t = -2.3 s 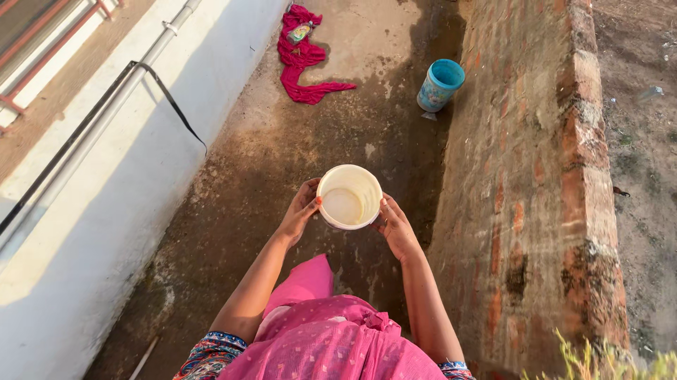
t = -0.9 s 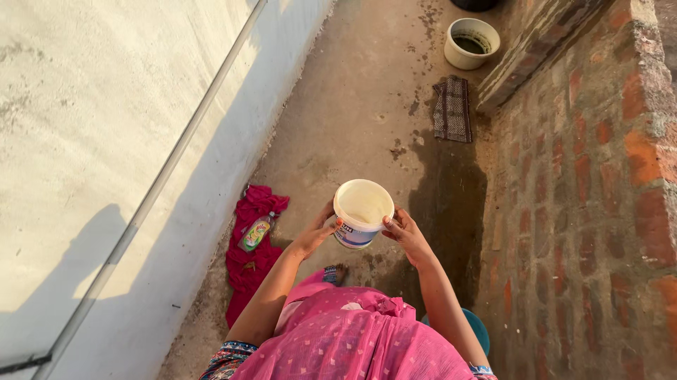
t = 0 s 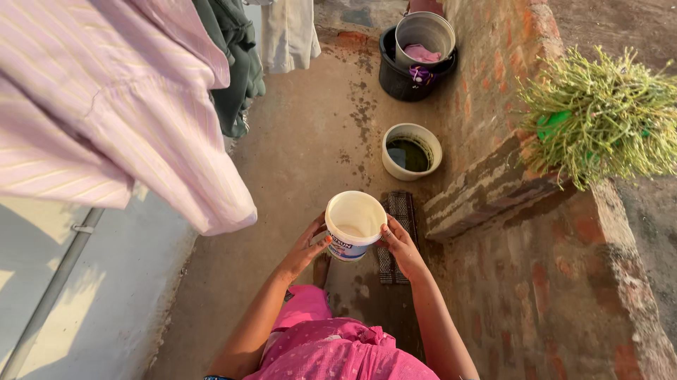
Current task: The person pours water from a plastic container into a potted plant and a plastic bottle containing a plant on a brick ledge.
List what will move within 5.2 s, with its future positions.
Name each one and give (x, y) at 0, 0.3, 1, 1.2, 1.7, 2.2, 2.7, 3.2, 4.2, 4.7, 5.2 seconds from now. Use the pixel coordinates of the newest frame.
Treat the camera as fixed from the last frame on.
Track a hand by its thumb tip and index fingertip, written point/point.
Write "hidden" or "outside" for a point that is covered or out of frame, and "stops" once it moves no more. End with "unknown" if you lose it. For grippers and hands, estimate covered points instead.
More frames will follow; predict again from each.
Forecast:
white plastic Hatsun curd tub: (354, 225) (375, 106) outside outside outside outside outside outside outside outside outside
left hand: (332, 238)/(329, 210) (364, 100)/(358, 92) outside outside outside outside outside outside outside outside outside
right hand: (384, 224)/(381, 213) (395, 117)/(394, 115) outside/(387, 4) outside outside outside outside outside outside outside outside/(374, 9)

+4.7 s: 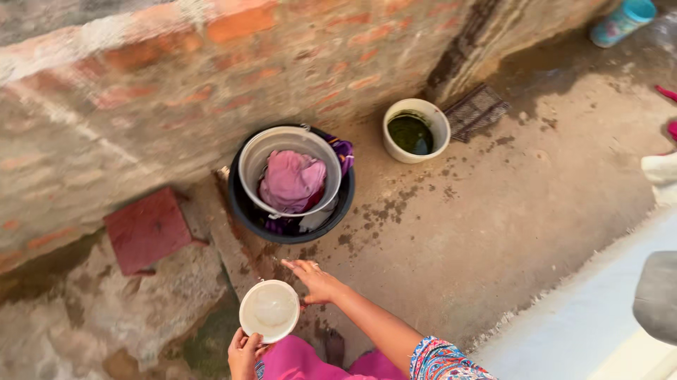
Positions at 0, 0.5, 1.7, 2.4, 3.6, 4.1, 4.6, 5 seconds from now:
white plastic Hatsun curd tub: (270, 310) (419, 201) outside outside outside outside outside outside
left hand: (260, 331)/(257, 321) (402, 200)/(405, 195) outside outside outside outside outside outside
right hand: (302, 308)/(282, 261) (420, 228)/(437, 193) outside outside outside outside outside outside

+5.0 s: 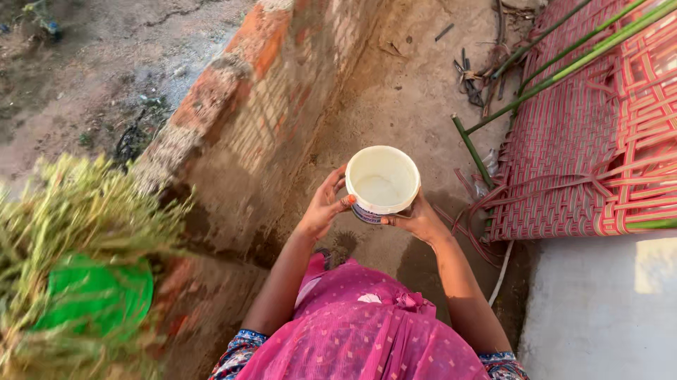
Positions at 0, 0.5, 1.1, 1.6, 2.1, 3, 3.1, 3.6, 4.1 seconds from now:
white plastic Hatsun curd tub: (382, 184) (446, 30) outside outside outside outside outside outside outside
left hand: (355, 200)/(350, 167) (431, 27)/(423, 16) outside outside outside outside outside outside outside
right hand: (384, 224)/(400, 178) (442, 64)/(458, 32) outside outside outside outside outside outside outside

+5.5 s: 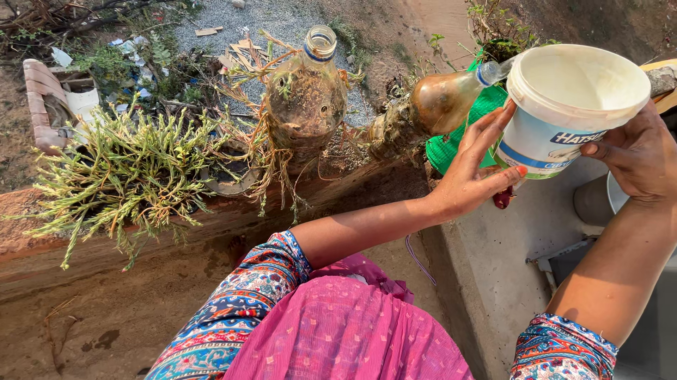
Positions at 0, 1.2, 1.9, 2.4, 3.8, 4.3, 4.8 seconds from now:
white plastic Hatsun curd tub: (567, 110) (573, 106) (576, 105) (575, 106) (580, 111) (583, 111) (589, 110)
left hand: (526, 174)/(513, 103) (536, 170)/(515, 100) (538, 168)/(519, 100) (531, 171)/(516, 104) (532, 177)/(517, 112) (532, 178)/(518, 113) (537, 177)/(522, 114)
right hand: (575, 148)/(602, 79) (579, 140)/(609, 72) (580, 140)/(608, 75) (582, 142)/(608, 76) (589, 148)/(612, 79) (596, 147)/(617, 80) (603, 143)/(625, 76)

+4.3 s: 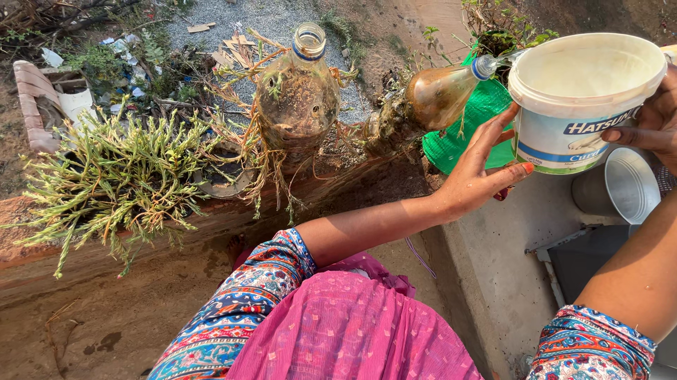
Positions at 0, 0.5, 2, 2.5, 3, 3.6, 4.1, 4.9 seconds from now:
white plastic Hatsun curd tub: (580, 101) (586, 100) (589, 96) (587, 95) (592, 94) (595, 93) (598, 91) (597, 85)
left hand: (529, 171)/(514, 105) (534, 170)/(518, 106) (536, 169)/(523, 104) (534, 169)/(521, 106) (541, 168)/(527, 102) stops
right hand: (593, 138)/(614, 68) (601, 134)/(622, 64) (617, 124)/(625, 60) (616, 124)/(625, 62) (621, 122)/(630, 65) (627, 120)/(634, 60) (636, 116)/(652, 44) (635, 111)/(656, 37)

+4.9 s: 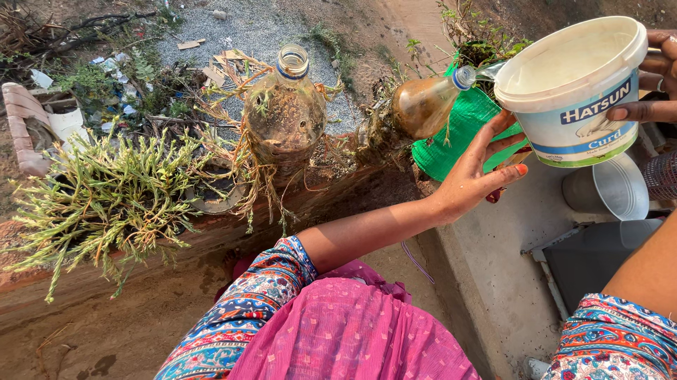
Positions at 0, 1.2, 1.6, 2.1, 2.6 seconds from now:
white plastic Hatsun curd tub: (572, 91) (581, 82) (584, 83) (583, 78) (580, 76)
right hand: (610, 113)/(624, 43) (615, 103)/(614, 49) (614, 100)/(614, 38) (600, 91)/(589, 74) (608, 100)/(606, 51)

